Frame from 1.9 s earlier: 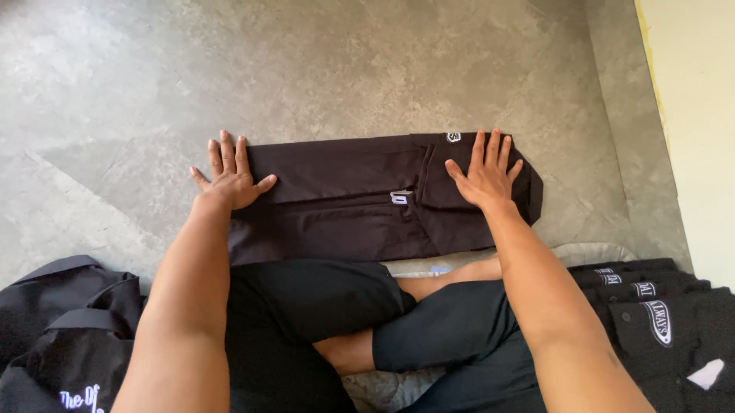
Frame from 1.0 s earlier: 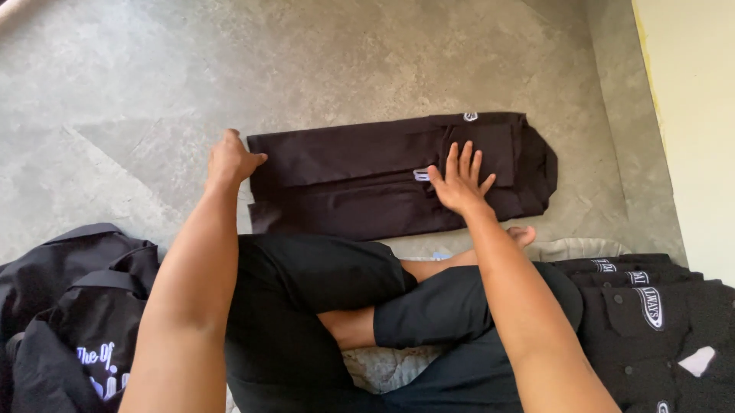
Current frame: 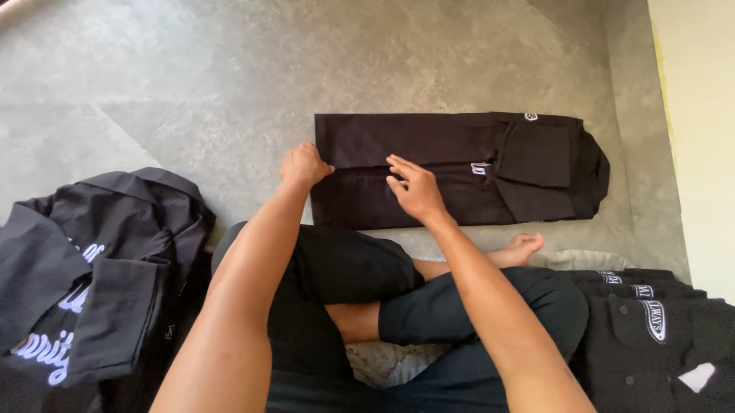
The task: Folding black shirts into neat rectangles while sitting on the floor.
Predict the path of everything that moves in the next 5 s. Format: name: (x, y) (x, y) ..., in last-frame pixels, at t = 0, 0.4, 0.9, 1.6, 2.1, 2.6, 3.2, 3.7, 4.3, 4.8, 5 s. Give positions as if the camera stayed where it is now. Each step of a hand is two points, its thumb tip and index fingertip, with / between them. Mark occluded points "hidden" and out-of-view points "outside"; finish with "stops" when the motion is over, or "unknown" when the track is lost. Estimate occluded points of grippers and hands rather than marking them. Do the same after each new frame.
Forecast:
black collared shirt with white logo patches: (457, 169) (457, 168) (458, 165) (456, 162) (452, 158) (450, 153) (470, 160) (474, 162) stops
left hand: (334, 172)/(311, 164) (338, 168)/(315, 162) (336, 160)/(318, 160) (341, 162)/(330, 160) (335, 160)/(314, 151) (348, 153)/(335, 135) (366, 165)/(361, 150) (369, 150)/(374, 131) (381, 142)/(384, 115) (351, 148)/(337, 132) (356, 153)/(341, 146)
right hand: (391, 179)/(388, 159) (357, 178)/(362, 156) (358, 175)/(363, 153) (358, 167)/(356, 150) (356, 161)/(354, 146) (357, 149)/(350, 141) (382, 158)/(380, 158) (364, 181)/(374, 148) (342, 203)/(376, 153) (396, 163)/(396, 150) (398, 170)/(399, 159)

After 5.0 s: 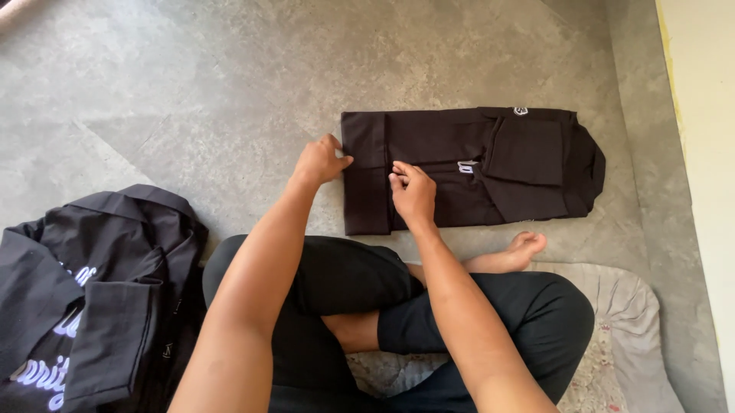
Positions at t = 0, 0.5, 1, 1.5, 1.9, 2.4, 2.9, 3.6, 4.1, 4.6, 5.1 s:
black collared shirt with white logo patches: (471, 169) (469, 167) (469, 166) (468, 168) (468, 167) (462, 168) (475, 166) (450, 169) (443, 170) (422, 167) (420, 165)
left hand: (350, 160)/(334, 152) (354, 165)/(343, 167) (353, 164)/(340, 160) (351, 163)/(339, 160) (357, 163)/(347, 160) (361, 152)/(356, 161) (374, 160)/(372, 158) (342, 137)/(341, 157) (356, 155)/(361, 155) (365, 132)/(368, 146) (373, 139)/(364, 147)
right hand: (393, 176)/(394, 164) (384, 174)/(385, 162) (388, 173)/(387, 156) (385, 175)/(383, 159) (371, 178)/(368, 165) (364, 169)/(364, 163) (410, 160)/(411, 161) (393, 162)/(391, 162) (441, 165)/(440, 166) (408, 164)/(404, 167) (464, 171)/(455, 171)

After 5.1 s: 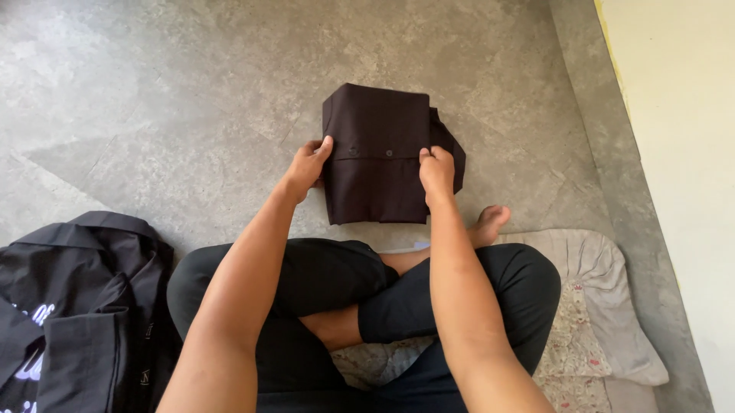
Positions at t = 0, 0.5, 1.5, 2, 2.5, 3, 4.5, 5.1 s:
black collared shirt with white logo patches: (381, 155) (365, 153) (369, 146) (367, 144) (366, 146) (371, 147) (348, 154) (347, 153)
left hand: (329, 135)/(324, 144) (321, 141)/(309, 145) (349, 162)/(338, 122) (359, 143)/(339, 102) (353, 140)/(337, 104) (372, 196)/(359, 149) (288, 183)/(278, 195) (297, 187)/(279, 180)
right hand: (426, 155)/(418, 157) (421, 152)/(415, 153) (350, 177)/(357, 141) (331, 197)/(352, 147) (333, 195)/(351, 146) (355, 183)/(363, 148) (398, 197)/(409, 192) (399, 189)/(406, 178)

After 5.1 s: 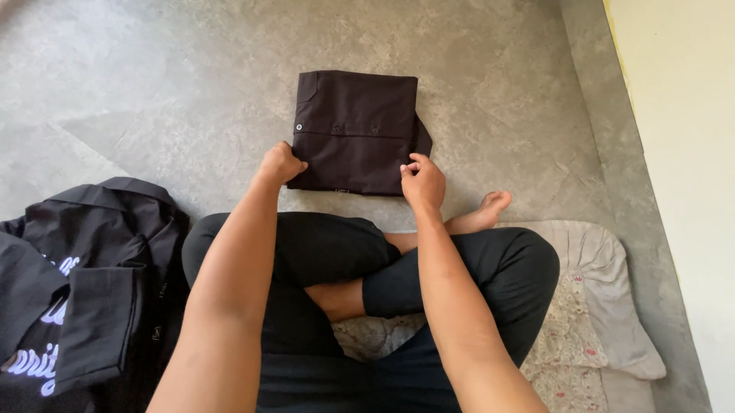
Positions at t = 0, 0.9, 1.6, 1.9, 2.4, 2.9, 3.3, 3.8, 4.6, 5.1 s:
black collared shirt with white logo patches: (355, 133) (362, 138) (369, 124) (356, 117) (348, 111) (344, 107) (350, 128) (373, 139) (370, 165) (373, 167)
left hand: (306, 165)/(290, 159) (312, 184)/(297, 152) (309, 162)/(297, 138) (355, 188)/(357, 143) (358, 169)/(369, 158) (339, 134)/(340, 133) (321, 133)/(325, 124) (330, 137)/(329, 127) (319, 143)/(310, 135) (318, 129)/(317, 128)
right hand: (403, 169)/(410, 159) (407, 173)/(424, 168) (404, 176)/(434, 163) (383, 173)/(413, 159) (378, 160)/(407, 152) (414, 158)/(435, 141) (400, 144)/(418, 109) (426, 116)/(427, 123) (414, 154)/(439, 141) (422, 130)/(428, 122)

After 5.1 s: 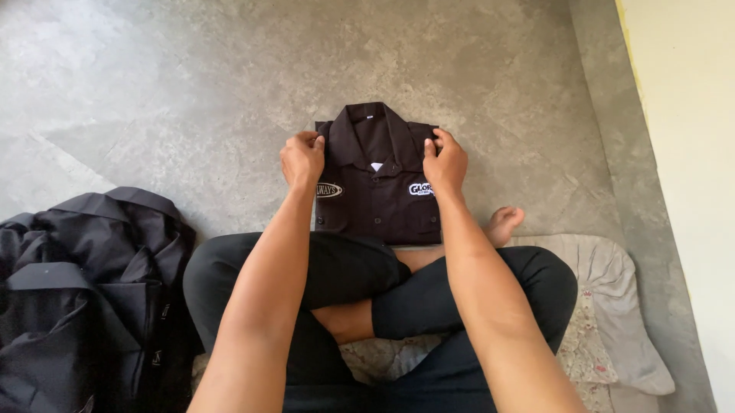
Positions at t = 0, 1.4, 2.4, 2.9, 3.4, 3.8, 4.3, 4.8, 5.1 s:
left hand: (320, 142)/(318, 140) (316, 136)/(315, 135) (321, 140)/(318, 140) (321, 128)/(308, 123) (378, 160)/(344, 123) (377, 160)/(344, 121) (378, 180)/(354, 141) (370, 175)/(344, 137) (340, 144)/(323, 126)
right hand: (428, 143)/(434, 134) (441, 137)/(443, 144) (427, 139)/(423, 128) (425, 136)/(434, 113) (382, 151)/(404, 118) (402, 137)/(427, 120) (381, 175)/(394, 141) (389, 169)/(411, 140) (416, 155)/(419, 138)

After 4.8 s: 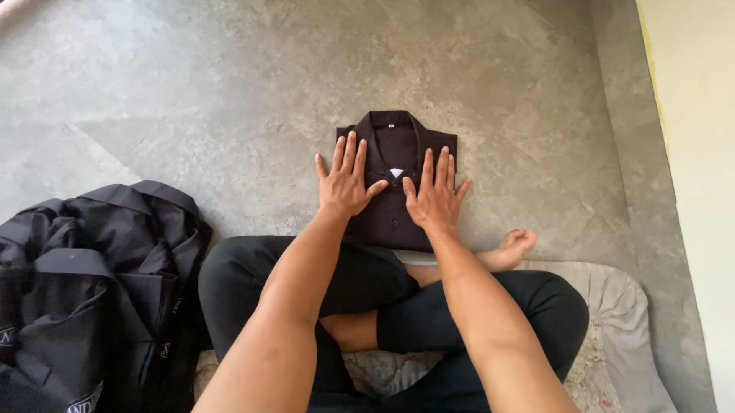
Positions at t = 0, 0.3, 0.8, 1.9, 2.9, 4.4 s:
black collared shirt with white logo patches: (395, 186) (394, 185) (397, 178) (402, 177) (635, 235) (613, 405)
left hand: (386, 182)/(363, 143) (359, 150)/(343, 131) (351, 174)/(332, 174) (348, 154)/(349, 142) (624, 199)/(628, 169) (615, 359)/(628, 337)
right hand: (405, 178)/(429, 151) (432, 166)/(436, 149) (452, 177)/(461, 174) (451, 168)/(457, 158) (686, 279)/(673, 252) outside

